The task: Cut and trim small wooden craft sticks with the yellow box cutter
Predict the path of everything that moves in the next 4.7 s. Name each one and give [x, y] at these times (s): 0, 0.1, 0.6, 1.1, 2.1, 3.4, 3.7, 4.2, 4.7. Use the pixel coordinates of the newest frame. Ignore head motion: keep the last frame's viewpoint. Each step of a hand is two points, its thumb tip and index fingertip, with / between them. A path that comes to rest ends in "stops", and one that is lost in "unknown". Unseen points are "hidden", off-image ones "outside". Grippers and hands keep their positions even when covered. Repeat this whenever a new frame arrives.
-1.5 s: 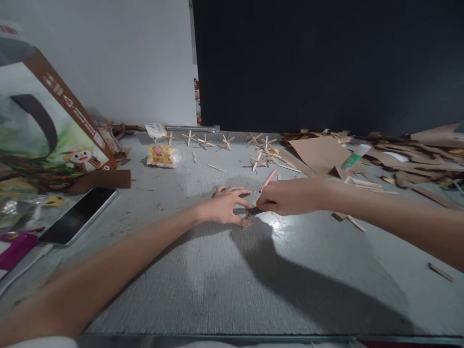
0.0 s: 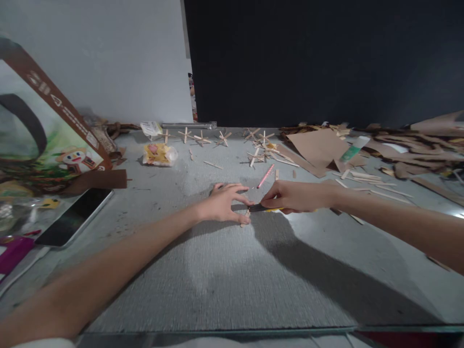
yellow box cutter: [276, 209] [277, 208] [278, 208] [276, 213] [256, 207] [263, 202] [263, 201] [264, 202] [261, 205]
short wooden craft stick: [246, 216] [246, 215] [245, 215] [245, 215] [245, 217] [234, 187] [235, 187] stops
left hand: [250, 224]/[253, 209] [250, 224]/[253, 208] [250, 225]/[252, 210] [251, 225]/[252, 209] [251, 229]/[252, 208] [242, 191]/[232, 174] [243, 193]/[235, 175] [240, 194]/[236, 174] [239, 197]/[239, 177]
right hand: [260, 208]/[277, 215] [260, 207]/[275, 213] [260, 209]/[270, 217] [260, 209]/[270, 221] [251, 213]/[250, 217] [256, 203]/[255, 208] [255, 203]/[254, 207] [255, 203]/[254, 207] [255, 208]/[254, 209]

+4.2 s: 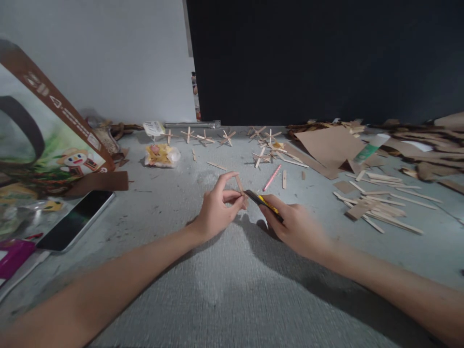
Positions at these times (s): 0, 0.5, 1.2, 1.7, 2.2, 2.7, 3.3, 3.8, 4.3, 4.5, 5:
left hand: [245, 198]/[241, 176] [243, 201]/[243, 180] [243, 198]/[240, 177] [242, 198]/[242, 179] [242, 197]/[238, 178] [243, 197]/[239, 178] [244, 195]/[237, 175] [244, 198]/[238, 173] [247, 194]/[247, 193] [248, 188]/[249, 194] [249, 188]/[245, 197]

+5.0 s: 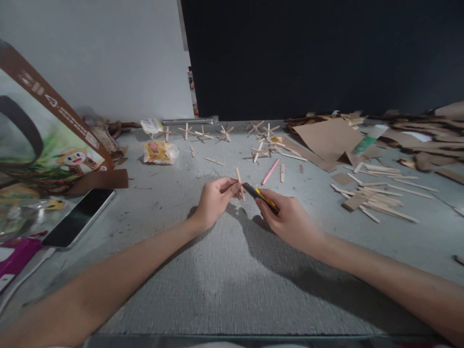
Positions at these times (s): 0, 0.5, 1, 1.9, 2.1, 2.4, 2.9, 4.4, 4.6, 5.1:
yellow box cutter: [268, 202] [269, 199] [266, 198] [272, 206] [272, 205] [273, 204] [269, 191] [278, 185] [279, 185] [270, 189]
short wooden craft stick: [241, 184] [240, 183] [240, 184] [239, 185] [241, 185] [242, 184] [253, 195] [256, 193] [256, 191] [253, 204]
left hand: [246, 182]/[243, 191] [245, 182]/[244, 194] [245, 182]/[244, 195] [245, 183]/[244, 197] [245, 184]/[244, 196] [247, 186]/[247, 188] [260, 203]/[254, 203] [260, 203]/[256, 202] [255, 195]/[253, 198] [252, 208]/[247, 216]
right hand: [257, 202]/[255, 208] [256, 199]/[259, 210] [254, 197]/[252, 204] [254, 197]/[256, 203] [255, 196]/[253, 202] [254, 194]/[249, 198] [248, 200]/[259, 199] [261, 183]/[263, 191] [262, 182]/[266, 191] [257, 195]/[272, 203]

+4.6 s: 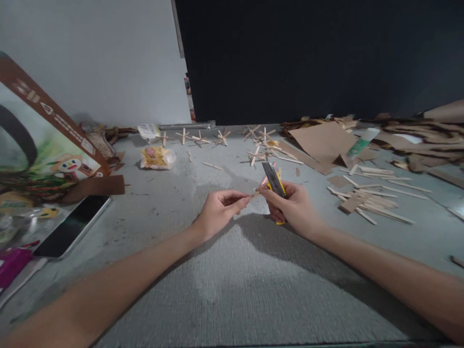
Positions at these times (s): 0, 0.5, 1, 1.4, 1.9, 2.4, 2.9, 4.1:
yellow box cutter: [276, 189] [267, 194] [280, 204] [282, 217] [272, 217] [271, 218] [266, 218] [280, 211]
short wooden craft stick: [253, 195] [251, 209] stops
left hand: [253, 200]/[251, 202] [250, 213]/[245, 221] [252, 218]/[254, 218] [254, 224]/[251, 217] [254, 225]/[255, 213] [254, 227]/[254, 215] [253, 230]/[252, 215] [255, 230]/[255, 203]
right hand: [259, 187]/[263, 195] [255, 200]/[270, 207] [275, 208]/[269, 204] [278, 221]/[264, 217] [275, 222]/[258, 216] [274, 223]/[258, 216] [274, 223]/[259, 215] [266, 208]/[268, 220]

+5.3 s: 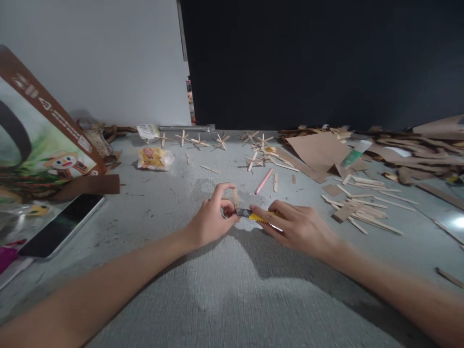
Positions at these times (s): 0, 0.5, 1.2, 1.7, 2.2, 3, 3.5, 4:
short wooden craft stick: [236, 199] [235, 199] [234, 199] [234, 199] [236, 199] [236, 199] [239, 211] [238, 212]
left hand: [237, 217]/[235, 191] [238, 216]/[235, 190] [238, 215]/[234, 189] [237, 216]/[234, 189] [241, 216]/[236, 191] [242, 213]/[236, 189] [243, 222]/[240, 211] [245, 227]/[242, 210]

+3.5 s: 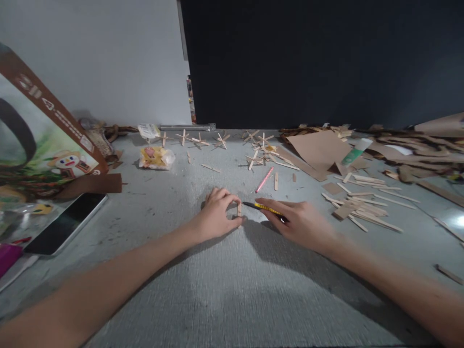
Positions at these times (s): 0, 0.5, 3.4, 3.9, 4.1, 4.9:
yellow box cutter: [270, 210] [264, 211] hidden [244, 208] [251, 204] [266, 213]
left hand: [244, 220]/[241, 209] [246, 225]/[243, 209] [249, 225]/[241, 213] [253, 225]/[240, 208] [252, 222]/[238, 205] [247, 223]/[235, 200]

